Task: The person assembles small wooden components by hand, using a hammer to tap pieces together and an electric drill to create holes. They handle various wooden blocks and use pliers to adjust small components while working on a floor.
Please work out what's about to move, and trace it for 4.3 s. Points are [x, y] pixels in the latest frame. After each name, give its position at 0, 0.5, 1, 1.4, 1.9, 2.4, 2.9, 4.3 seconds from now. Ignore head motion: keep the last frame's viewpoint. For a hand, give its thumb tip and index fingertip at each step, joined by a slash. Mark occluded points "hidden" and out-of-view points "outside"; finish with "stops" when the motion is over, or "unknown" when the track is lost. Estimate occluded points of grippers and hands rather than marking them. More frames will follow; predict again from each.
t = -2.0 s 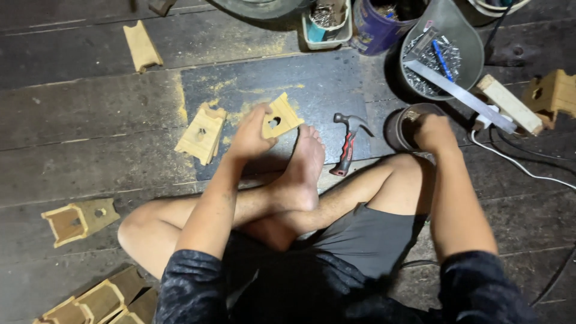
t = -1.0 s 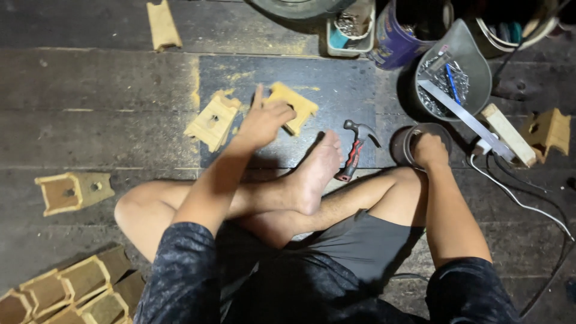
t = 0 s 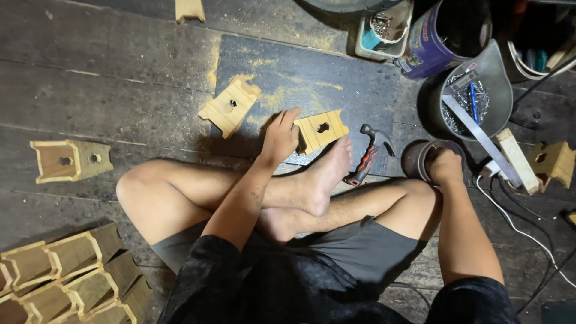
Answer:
tapered wooden box with keyhole: [321, 131] [325, 117] [334, 118] [331, 115] [322, 115] [324, 115] [329, 115] [331, 114]
left hand: [297, 125]/[303, 112] [303, 126]/[301, 129] [318, 147]/[329, 123] [323, 137]/[325, 117] [327, 136]/[334, 114] [330, 137]/[336, 119] [338, 135]/[328, 129] [336, 132]/[329, 128]
right hand: [436, 158]/[434, 159] [434, 155]/[441, 152] [438, 155]/[445, 148] [421, 154]/[422, 147] [429, 162]/[426, 162] [358, 132]/[358, 133] [357, 132]/[356, 137] [346, 133]/[347, 135]

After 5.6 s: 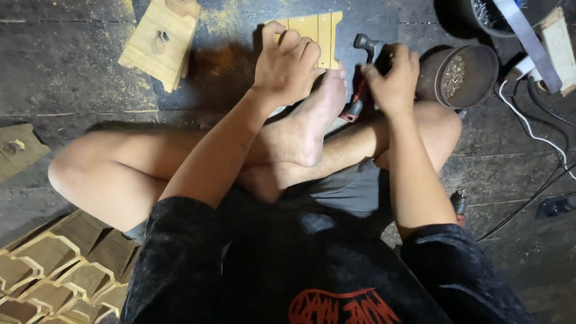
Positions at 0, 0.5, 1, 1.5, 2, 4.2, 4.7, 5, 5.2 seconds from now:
claw hammer with red and black handle: [367, 72] [375, 56] [356, 48] [371, 61] [361, 90] [357, 109] [342, 85] [341, 87] [336, 82]
left hand: [313, 64]/[304, 64] [315, 61]/[307, 61] [320, 68]/[308, 57] [327, 66]/[312, 50] [311, 64]/[313, 50] unknown
right hand: [368, 67]/[388, 53] [357, 82]/[366, 65] [344, 75]/[354, 61] [357, 83]/[380, 54] [354, 112]/[372, 88] [355, 127]/[373, 95] [345, 107]/[353, 84] [339, 104]/[349, 72] [341, 104]/[354, 74]

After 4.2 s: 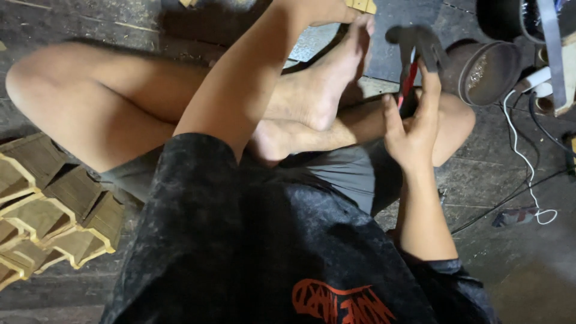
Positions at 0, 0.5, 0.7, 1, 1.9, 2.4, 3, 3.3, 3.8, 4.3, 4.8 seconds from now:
tapered wooden box with keyhole: hidden hidden hidden outside outside [451, 79] [431, 47] outside outside outside outside
claw hammer with red and black handle: [411, 70] [400, 43] [400, 44] [387, 40] [434, 66] [417, 59] [411, 52] [423, 61] [366, 31] [370, 33] [370, 33]
pliers with green and black handles: hidden hidden hidden hidden hidden hidden [459, 136] [459, 136] [459, 136] [459, 136] [437, 150]
right hand: [390, 96]/[421, 62] [382, 73]/[398, 48] [375, 69]/[401, 31] [374, 70]/[398, 38] [413, 79]/[452, 49] [404, 56]/[426, 40] [396, 60]/[419, 45] [406, 73]/[434, 42] [351, 41]/[367, 13] [433, 129]/[453, 134] [424, 152]/[426, 150]

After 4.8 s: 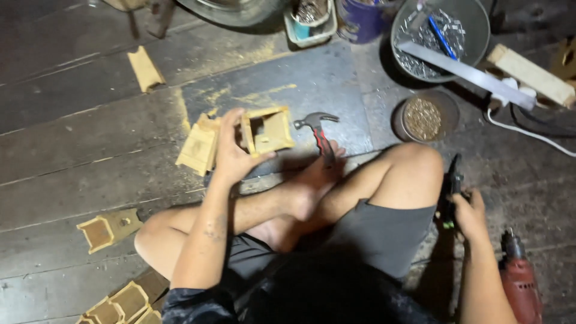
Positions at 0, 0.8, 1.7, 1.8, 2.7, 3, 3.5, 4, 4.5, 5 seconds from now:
tapered wooden box with keyhole: [266, 131] [260, 147] [264, 145] [268, 140] [259, 114] [255, 114] [261, 114] stops
pliers with green and black handles: [452, 191] [454, 186] [454, 206] [454, 206] [454, 206] [454, 206] [454, 206] hidden hidden hidden
left hand: [274, 155]/[242, 111] [273, 183]/[246, 132] [249, 142]/[263, 144] [253, 131]/[267, 136] [263, 103]/[256, 95] [259, 127]/[229, 108] [252, 108]/[230, 110] [270, 124]/[234, 107] [265, 122]/[236, 105] [265, 122]/[248, 103]
right hand: [452, 196]/[456, 194] [453, 197]/[455, 197] [473, 188]/[497, 183] [477, 167]/[495, 150] [434, 120]/[434, 118] [437, 114]/[433, 100] [450, 118]/[457, 103] [337, 111]/[342, 105] [276, 119]/[277, 118] [273, 121]/[271, 121]

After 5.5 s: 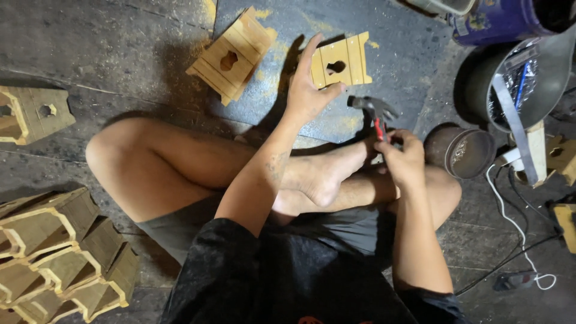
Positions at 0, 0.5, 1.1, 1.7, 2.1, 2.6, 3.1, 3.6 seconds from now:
tapered wooden box with keyhole: [340, 62] [342, 62] [341, 62] [342, 60] [338, 60] [338, 64] [333, 65] [353, 110]
claw hammer with red and black handle: [378, 126] [396, 126] [383, 113] [377, 113] [369, 113] [378, 114] [397, 125] hidden
left hand: [343, 85]/[321, 35] [340, 84]/[318, 31] [323, 90]/[330, 42] [335, 71]/[330, 42] [322, 88]/[326, 47] [323, 84]/[326, 48] [324, 86]/[316, 43] [335, 110]/[317, 71]
right hand: [379, 143]/[383, 139] [376, 147]/[407, 110] [372, 130]/[386, 106] [366, 133]/[368, 134] [361, 134]/[367, 123] [367, 131]/[382, 108] [382, 129]/[406, 97] [366, 148]/[410, 87]

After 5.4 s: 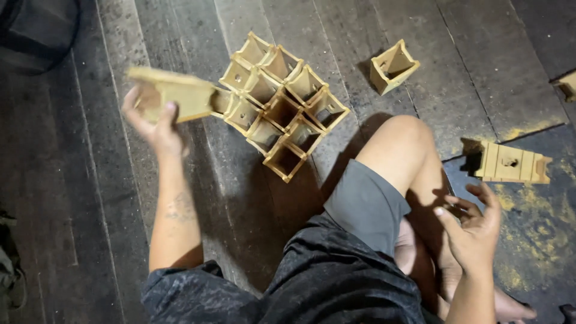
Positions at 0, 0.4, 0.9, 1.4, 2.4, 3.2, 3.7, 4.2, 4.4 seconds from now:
tapered wooden box with keyhole: [176, 95] [147, 165] [130, 183] [122, 177] [122, 177] [122, 177] [122, 177] hidden hidden
tapered wooden box with keyhole: [393, 67] [393, 67] [393, 67] [393, 67] [81, 205] [151, 190] [159, 167] hidden hidden
partly assembled wooden box with keyhole: [508, 163] [508, 163] [508, 163] [398, 109] [407, 112] [401, 108] [401, 107] [445, 98] [491, 111]
left hand: [174, 106]/[137, 92] [153, 165]/[116, 174] [137, 182]/[101, 184] [216, 60]/[186, 24] [117, 214]/[69, 191] [170, 197]/[134, 181] [161, 153]/[131, 147] [435, 4]/outside [447, 24]/outside
right hand: [440, 210]/[478, 184] [395, 181]/[410, 158] [387, 187]/[402, 167] [421, 149]/[410, 99] [425, 128]/[418, 94] [418, 126]/[419, 92] [416, 124]/[413, 93] [438, 127]/[463, 93] [474, 138]/[511, 117]

